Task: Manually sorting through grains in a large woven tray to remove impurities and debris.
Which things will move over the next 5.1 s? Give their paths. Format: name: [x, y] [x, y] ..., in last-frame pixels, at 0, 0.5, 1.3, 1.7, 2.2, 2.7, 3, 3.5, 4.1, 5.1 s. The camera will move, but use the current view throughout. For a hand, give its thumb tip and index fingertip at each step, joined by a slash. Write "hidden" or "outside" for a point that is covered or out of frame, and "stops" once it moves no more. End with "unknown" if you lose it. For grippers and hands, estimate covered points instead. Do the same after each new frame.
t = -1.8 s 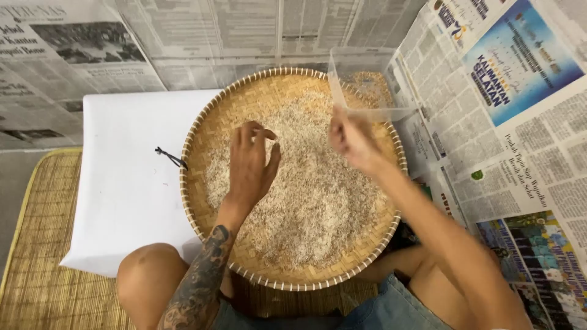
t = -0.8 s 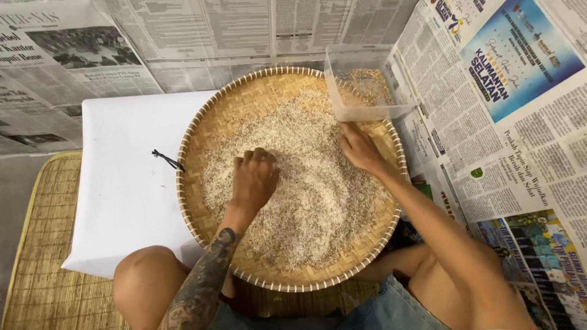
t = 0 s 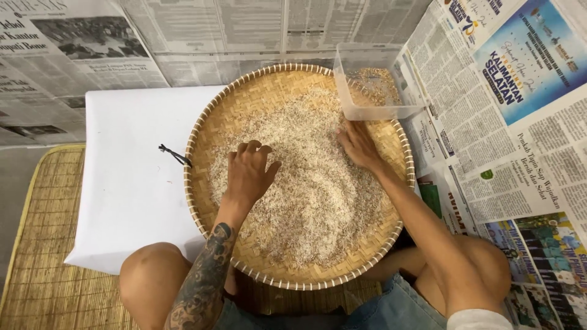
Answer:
left hand: [276, 165]/[270, 152] [275, 165]/[269, 151] [271, 167]/[266, 154] [279, 171]/[282, 164] [280, 169]/[280, 168] [284, 169]/[286, 170] [280, 166]/[280, 164] [278, 166]/[279, 168] [262, 166]/[257, 164] [248, 157]/[248, 157]
right hand: [337, 131]/[341, 111] [330, 141]/[317, 135] [355, 143]/[342, 139] [339, 149]/[338, 142] [318, 156]/[320, 154] [327, 159]/[326, 154] [319, 175]/[319, 172] [309, 171]/[310, 167] [271, 192]/[274, 186] [260, 179]/[262, 179]

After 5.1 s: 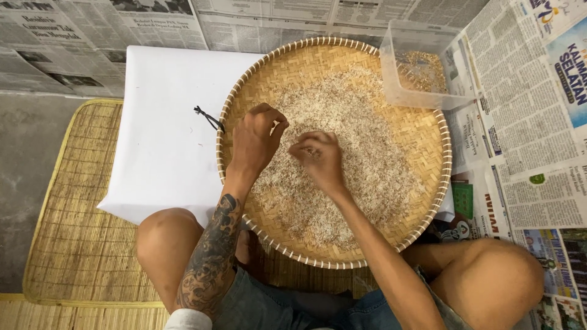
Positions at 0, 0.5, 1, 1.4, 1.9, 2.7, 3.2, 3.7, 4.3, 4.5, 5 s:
pile of rice grains: [328, 158] [328, 158] [328, 158] [328, 158] [328, 158] [326, 158] [321, 159] [330, 159] [324, 157] [330, 152] [320, 144]
left hand: [283, 125]/[283, 125] [333, 131]/[335, 129] [344, 141]/[350, 138] [328, 118]/[333, 107] [325, 123]/[326, 112] [375, 191]/[376, 145] [333, 149]/[348, 129] [328, 136]/[331, 116] [355, 176]/[373, 152] [393, 206]/[407, 187] [381, 155]/[388, 150]
right hand: [291, 149]/[293, 149] [351, 133]/[346, 131] [359, 133]/[346, 136] [363, 128]/[341, 125] [405, 86]/[397, 96] [502, 98]/[476, 94] [396, 150]/[395, 146] [410, 113]/[383, 107] [388, 142]/[383, 129] [403, 144]/[396, 132] [414, 147]/[406, 137]

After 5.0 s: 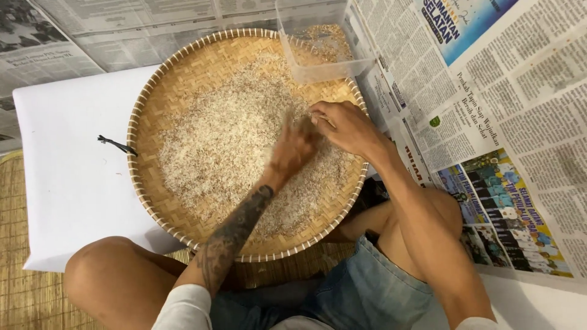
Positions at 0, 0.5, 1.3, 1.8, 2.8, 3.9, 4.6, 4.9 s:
pile of rice grains: [246, 147] [251, 148] [253, 154] [250, 161] [257, 163] [248, 158] [246, 162] [246, 162]
left hand: [306, 141]/[310, 134] [330, 179]/[337, 155] [211, 155]/[198, 123] [207, 160]/[194, 132] [233, 144]/[207, 128] [226, 154]/[224, 151] [197, 141]/[196, 140] [214, 134]/[215, 134]
right hand: [320, 127]/[313, 119] [319, 121]/[315, 116] [232, 213]/[223, 195] [260, 130]/[246, 106] [280, 124]/[272, 106] [248, 139]/[242, 146] [228, 137]/[231, 137] [247, 117]/[237, 124]

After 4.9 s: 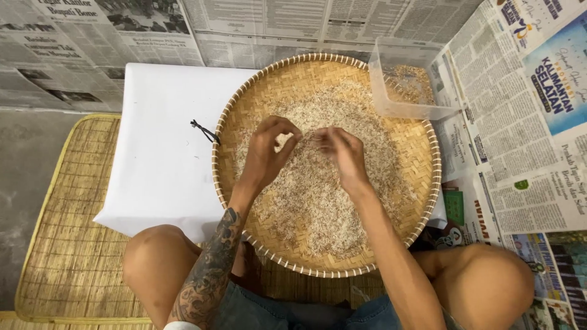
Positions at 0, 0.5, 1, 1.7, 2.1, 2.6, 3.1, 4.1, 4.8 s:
left hand: [299, 135]/[299, 136] [310, 137]/[317, 133] [301, 150]/[280, 128] [318, 145]/[312, 130] [266, 124]/[261, 110] [285, 138]/[285, 125] [312, 148]/[316, 137] [307, 143]/[310, 140] [311, 145]/[315, 135]
right hand: [329, 127]/[317, 131] [345, 132]/[319, 135] [446, 42]/[447, 31] [334, 134]/[336, 125] [264, 175]/[266, 161] [304, 140]/[299, 140] [330, 142]/[320, 141] [342, 136]/[330, 134] [369, 128]/[340, 128]

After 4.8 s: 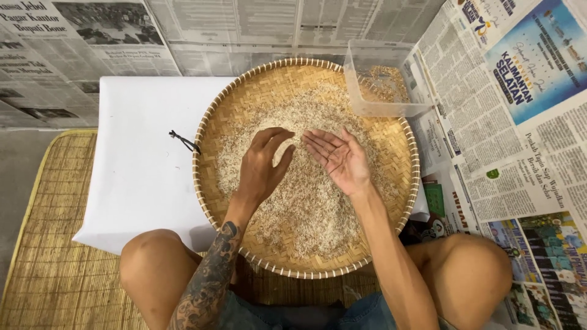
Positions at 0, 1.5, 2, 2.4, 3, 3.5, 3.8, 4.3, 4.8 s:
left hand: [290, 147]/[294, 136] [344, 184]/[348, 169] [293, 135]/[291, 126] [311, 156]/[309, 131] [290, 151]/[286, 156] [285, 155]/[284, 156] [290, 148]/[286, 151] [294, 145]/[293, 144] [296, 155]/[295, 141]
right hand: [345, 126]/[318, 128] [348, 123]/[348, 117] [309, 130]/[312, 118] [340, 132]/[327, 134] [329, 149]/[327, 145] [309, 135]/[309, 134] [322, 133]/[320, 133] [339, 133]/[334, 134] [366, 93]/[364, 99]

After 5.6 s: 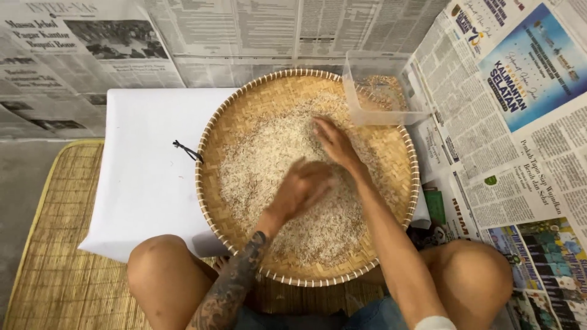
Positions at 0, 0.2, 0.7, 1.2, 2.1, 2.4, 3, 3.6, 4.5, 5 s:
left hand: [335, 184]/[336, 177] [291, 145]/[292, 140] [338, 184]/[334, 161] [290, 152]/[288, 146] [331, 194]/[331, 174] [296, 171]/[297, 168] [278, 160]/[275, 151] [280, 155]/[277, 158] [299, 151]/[301, 157] [295, 147]/[304, 157]
right hand: [315, 129]/[311, 118] [300, 150]/[293, 140] [370, 144]/[365, 140] [322, 147]/[307, 141] [347, 148]/[342, 138] [334, 146]/[330, 141] [321, 142]/[324, 141] [315, 146]/[316, 145] [337, 143]/[332, 141] [319, 151]/[316, 150]

